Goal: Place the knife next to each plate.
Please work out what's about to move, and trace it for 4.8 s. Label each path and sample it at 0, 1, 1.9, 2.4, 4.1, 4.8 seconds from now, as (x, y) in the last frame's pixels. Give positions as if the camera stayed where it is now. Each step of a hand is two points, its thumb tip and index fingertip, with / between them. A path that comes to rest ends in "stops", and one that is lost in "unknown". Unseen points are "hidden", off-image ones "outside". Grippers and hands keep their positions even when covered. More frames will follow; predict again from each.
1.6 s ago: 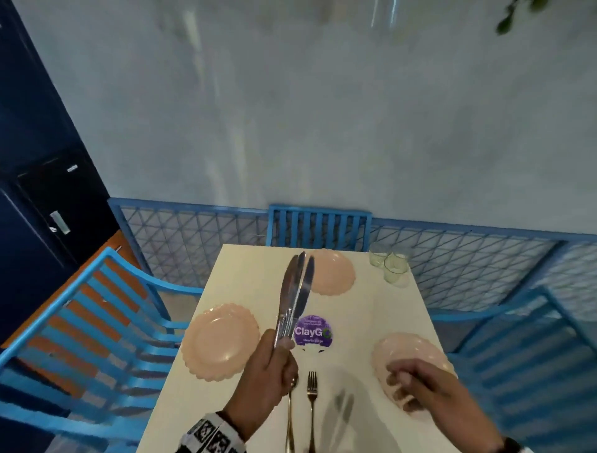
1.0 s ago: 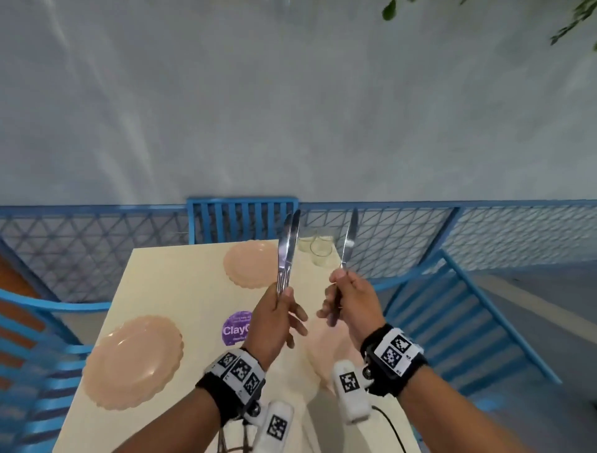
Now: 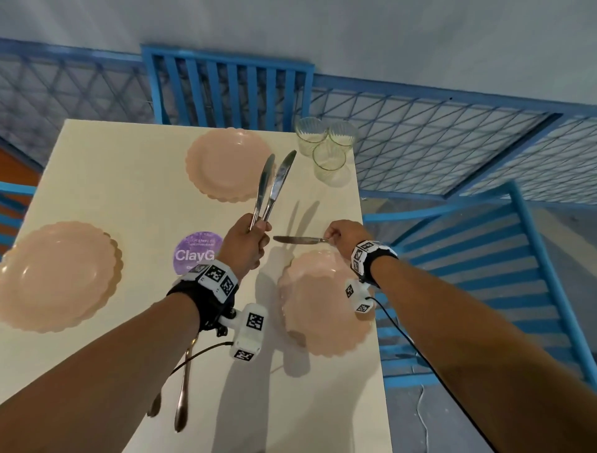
silver table knife: (274, 194) (274, 193) (216, 184) (151, 160) (166, 136) (170, 167)
silver table knife: (261, 196) (258, 193) (154, 166) (75, 105) (109, 119) (68, 130)
left hand: (261, 225)/(268, 231) (256, 221)/(268, 228) (137, 197)/(144, 191) (87, 121)/(95, 133) (114, 138)/(120, 146) (62, 149)/(75, 143)
right hand: (335, 239)/(328, 243) (339, 239)/(327, 241) (169, 200)/(151, 204) (151, 154)/(152, 160) (170, 147)/(173, 130) (149, 122)/(167, 119)

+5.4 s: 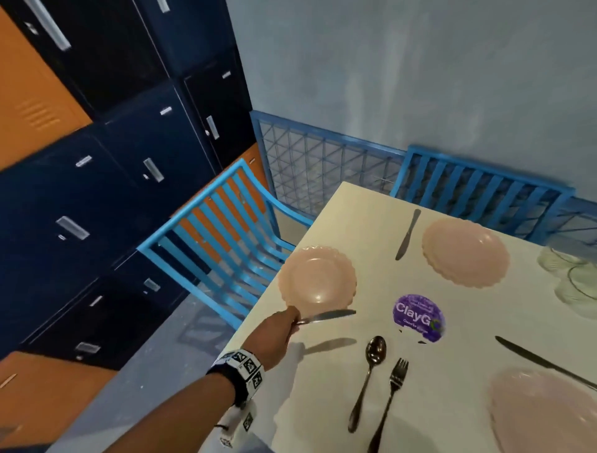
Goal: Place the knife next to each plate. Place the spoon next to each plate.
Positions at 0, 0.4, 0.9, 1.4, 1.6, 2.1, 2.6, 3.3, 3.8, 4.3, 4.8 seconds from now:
gold spoon: (367, 381) (367, 381) (367, 381) (367, 381) (367, 381) (367, 381) (367, 381) (426, 357) (511, 322) (559, 310) (561, 260)

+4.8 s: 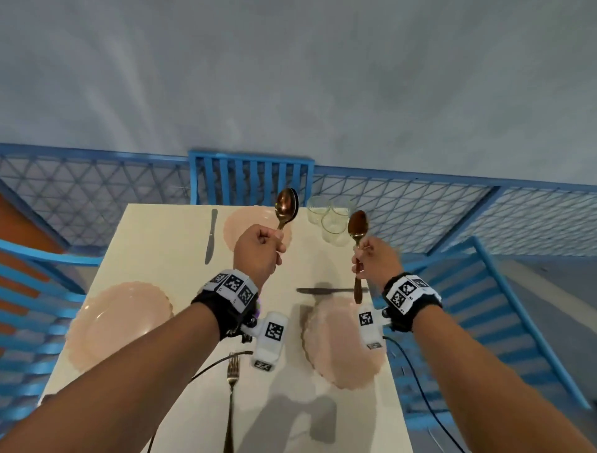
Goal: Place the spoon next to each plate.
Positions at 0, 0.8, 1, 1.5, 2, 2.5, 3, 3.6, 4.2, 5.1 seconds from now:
gold spoon: (358, 250) (323, 275) (323, 277) (324, 281) (330, 283) stops
gold spoon: hidden hidden hidden hidden (282, 252) (267, 249) (199, 237) (199, 230) (207, 235) (207, 233)
gold spoon: (281, 225) (286, 247) (287, 248) (286, 254) (272, 251) (231, 246) (174, 204) (173, 211) (174, 218) (173, 221)
left hand: (276, 234)/(277, 240) (285, 256)/(284, 256) (285, 257)/(285, 256) (283, 262)/(284, 261) (270, 257)/(272, 258) (225, 256)/(230, 255) (172, 212)/(174, 212) (170, 220)/(173, 218) (171, 224)/(173, 223) (169, 227)/(173, 227)
right hand: (361, 251)/(360, 252) (331, 275)/(326, 277) (330, 277)/(325, 279) (332, 280)/(326, 282) (325, 268)/(320, 267) (248, 266)/(237, 266) (203, 239)/(199, 237) (198, 231)/(202, 230) (206, 231)/(213, 225) (208, 229)/(214, 220)

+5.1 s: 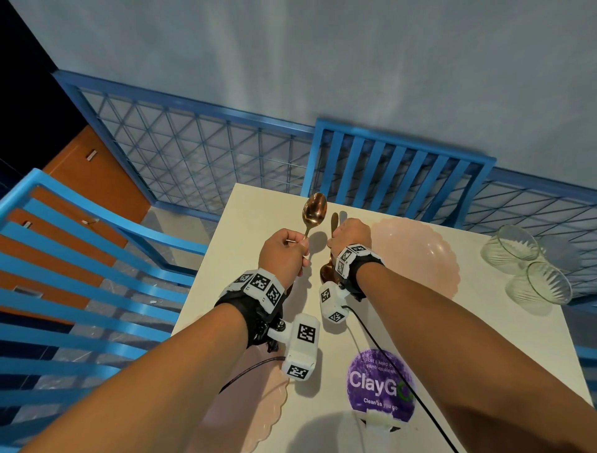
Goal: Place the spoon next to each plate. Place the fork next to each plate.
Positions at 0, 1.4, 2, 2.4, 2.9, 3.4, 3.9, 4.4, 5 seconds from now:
gold spoon: (307, 233) hidden hidden hidden hidden outside stops

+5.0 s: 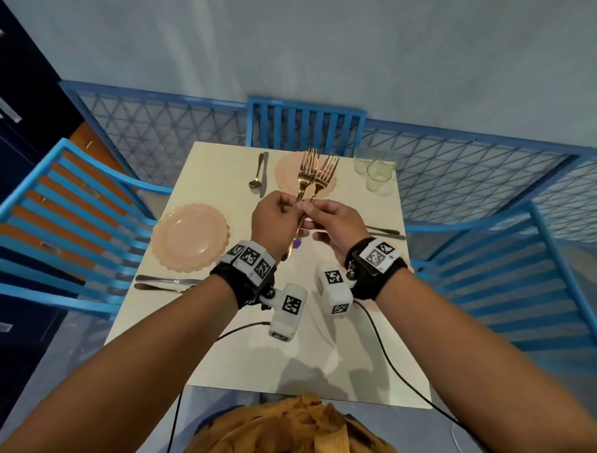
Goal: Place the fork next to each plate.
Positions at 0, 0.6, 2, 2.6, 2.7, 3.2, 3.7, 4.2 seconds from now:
gold fork: (315, 193) (372, 314) (374, 324) (374, 324) (374, 324) hidden hidden hidden
gold fork: hidden hidden (325, 245) (309, 231) (309, 230) (345, 170) (342, 177) (340, 178)
gold fork: (301, 193) (319, 228) (321, 238) (304, 202) (290, 182) (309, 139) (311, 151) (308, 152)
left hand: (302, 203)/(299, 207) (312, 238)/(312, 238) (315, 245)/(311, 246) (295, 213)/(299, 214) (282, 195)/(285, 197) (306, 155)/(308, 156) (308, 163)/(308, 164) (305, 164)/(307, 165)
right hand: (306, 207)/(303, 209) (383, 313)/(382, 309) (369, 312)/(368, 307) (318, 230)/(311, 233) (323, 227)/(318, 229) (346, 179)/(344, 175) (346, 174)/(345, 173) (342, 176)/(342, 177)

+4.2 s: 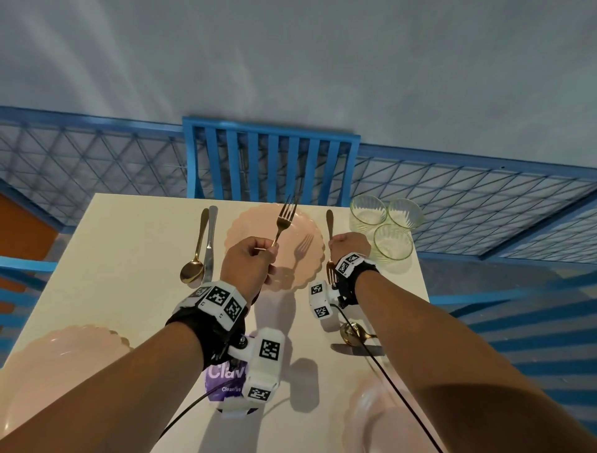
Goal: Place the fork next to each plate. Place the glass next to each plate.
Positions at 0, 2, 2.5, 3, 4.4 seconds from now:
gold fork: (276, 238) (114, 311) (119, 307) (101, 310) (101, 310)
ribbed green-tinted glass: (367, 215) (367, 215) (367, 215) (367, 215) (249, 281)
ribbed green-tinted glass: (392, 245) (392, 245) (392, 245) (392, 245) (353, 294)
left hand: (273, 248)/(275, 249) (113, 316)/(113, 314) (108, 304)/(113, 293) (305, 227)/(304, 205) (270, 305)/(242, 265)

